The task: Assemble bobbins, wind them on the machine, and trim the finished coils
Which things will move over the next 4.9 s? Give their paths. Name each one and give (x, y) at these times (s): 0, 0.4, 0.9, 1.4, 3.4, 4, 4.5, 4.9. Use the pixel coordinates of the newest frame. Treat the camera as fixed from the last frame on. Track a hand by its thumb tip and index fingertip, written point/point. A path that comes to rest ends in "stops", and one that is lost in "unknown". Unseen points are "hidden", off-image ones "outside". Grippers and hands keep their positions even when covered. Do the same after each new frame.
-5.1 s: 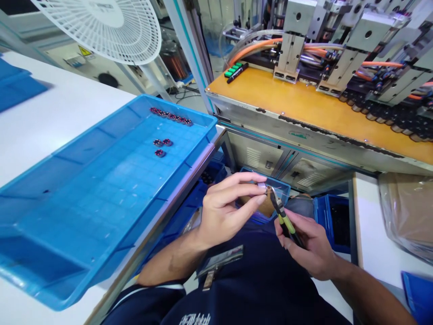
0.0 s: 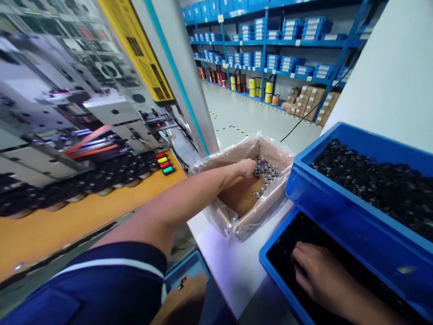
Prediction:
silver metal stator core: hidden (241, 247) outside outside hidden outside outside outside
right hand: (301, 268)/(294, 272) (300, 262)/(300, 267) outside unknown

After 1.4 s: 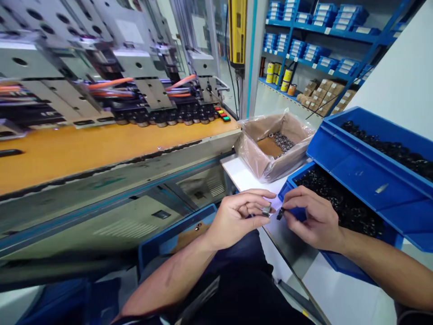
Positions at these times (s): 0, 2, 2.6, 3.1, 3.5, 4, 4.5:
silver metal stator core: (267, 209) (185, 201) (247, 204) (263, 205) (271, 213) stops
black plastic bobbin cap: hidden hidden hidden (287, 204) (276, 215) stops
left hand: (272, 225)/(270, 207) (205, 210)/(186, 192) (255, 215)/(252, 196) (271, 221)/(268, 198) (281, 231)/(277, 207) stops
right hand: (286, 210)/(283, 211) (293, 203)/(294, 173) (304, 186)/(305, 184) (292, 204)/(287, 201) (282, 219)/(274, 209) (278, 223)/(271, 211) (279, 222)/(272, 211)

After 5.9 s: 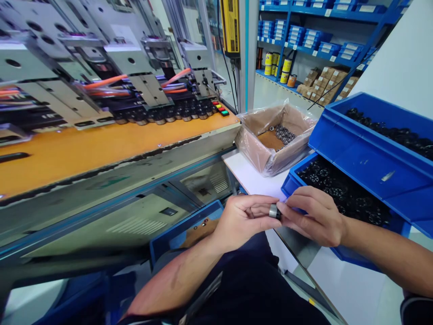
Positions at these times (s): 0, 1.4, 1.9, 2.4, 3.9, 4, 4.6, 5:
silver metal stator core: (273, 210) (252, 203) (244, 192) (248, 193) (271, 214) (271, 214) (272, 205) (277, 208)
black plastic bobbin cap: (278, 213) (248, 202) (240, 192) (244, 193) hidden hidden hidden hidden
black plastic bobbin cap: hidden hidden hidden hidden (273, 209) (272, 209) (271, 199) (278, 204)
left hand: (283, 229)/(281, 201) (263, 214)/(255, 189) (256, 204)/(251, 188) (259, 210)/(256, 184) (273, 221)/(276, 207) (273, 222)/(275, 207) (260, 205)/(266, 193) (273, 214)/(278, 202)

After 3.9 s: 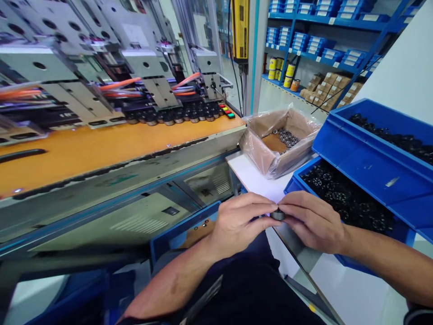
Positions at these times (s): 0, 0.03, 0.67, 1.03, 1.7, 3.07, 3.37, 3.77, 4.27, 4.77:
silver metal stator core: (277, 216) (277, 216) (278, 207) (283, 210) (181, 123) hidden hidden hidden hidden hidden
black plastic bobbin cap: (279, 210) (278, 211) (277, 201) (284, 206) hidden hidden hidden hidden hidden hidden
silver metal stator core: hidden hidden hidden hidden hidden hidden hidden (260, 175) (250, 210) (261, 208)
left hand: (279, 223)/(282, 209) (279, 223)/(281, 208) (266, 206)/(272, 195) (278, 216)/(284, 204) (188, 123)/(184, 122) unknown
right hand: (287, 217)/(278, 210) (287, 217)/(278, 210) (285, 209)/(279, 203) (290, 211)/(283, 207) (294, 213)/(281, 204) (329, 193)/(315, 194) (337, 196)/(324, 201) (321, 176)/(319, 178) (273, 216)/(274, 217) (273, 217)/(275, 217)

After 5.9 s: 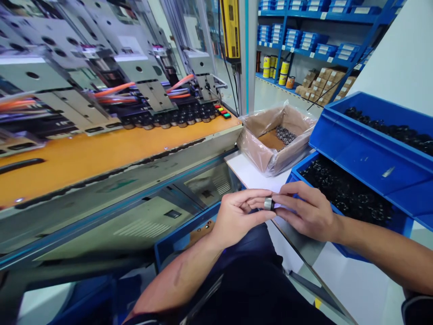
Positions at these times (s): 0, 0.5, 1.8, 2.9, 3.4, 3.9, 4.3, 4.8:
silver metal stator core: (268, 204) (268, 205) (267, 207) (247, 196) (246, 187) (270, 186) (279, 196) (268, 203)
black plastic bobbin cap: (273, 205) (274, 207) (272, 208) (247, 195) (242, 187) (267, 186) (275, 196) (264, 203)
black plastic bobbin cap: hidden hidden hidden hidden hidden hidden (284, 196) (273, 204)
left hand: (277, 218)/(272, 194) (277, 222)/(273, 196) (275, 223)/(271, 197) (261, 205)/(252, 187) (259, 198)/(254, 183) (277, 203)/(276, 181) (290, 212)/(285, 190) (279, 220)/(276, 194)

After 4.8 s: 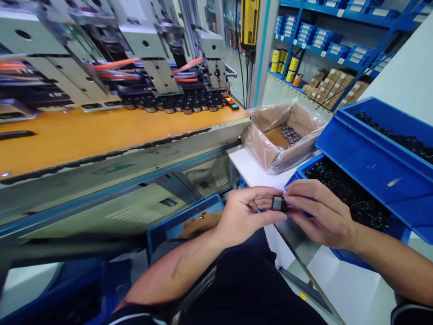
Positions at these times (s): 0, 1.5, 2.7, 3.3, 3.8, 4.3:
silver metal stator core: (277, 203) (281, 208) (165, 114) hidden hidden hidden
left hand: (289, 222)/(286, 194) (281, 216)/(282, 199) (174, 121)/(170, 119) (245, 108)/(243, 105) unknown
right hand: (290, 211)/(283, 202) (288, 211)/(285, 201) (314, 180)/(312, 174) (324, 195)/(317, 200) unknown

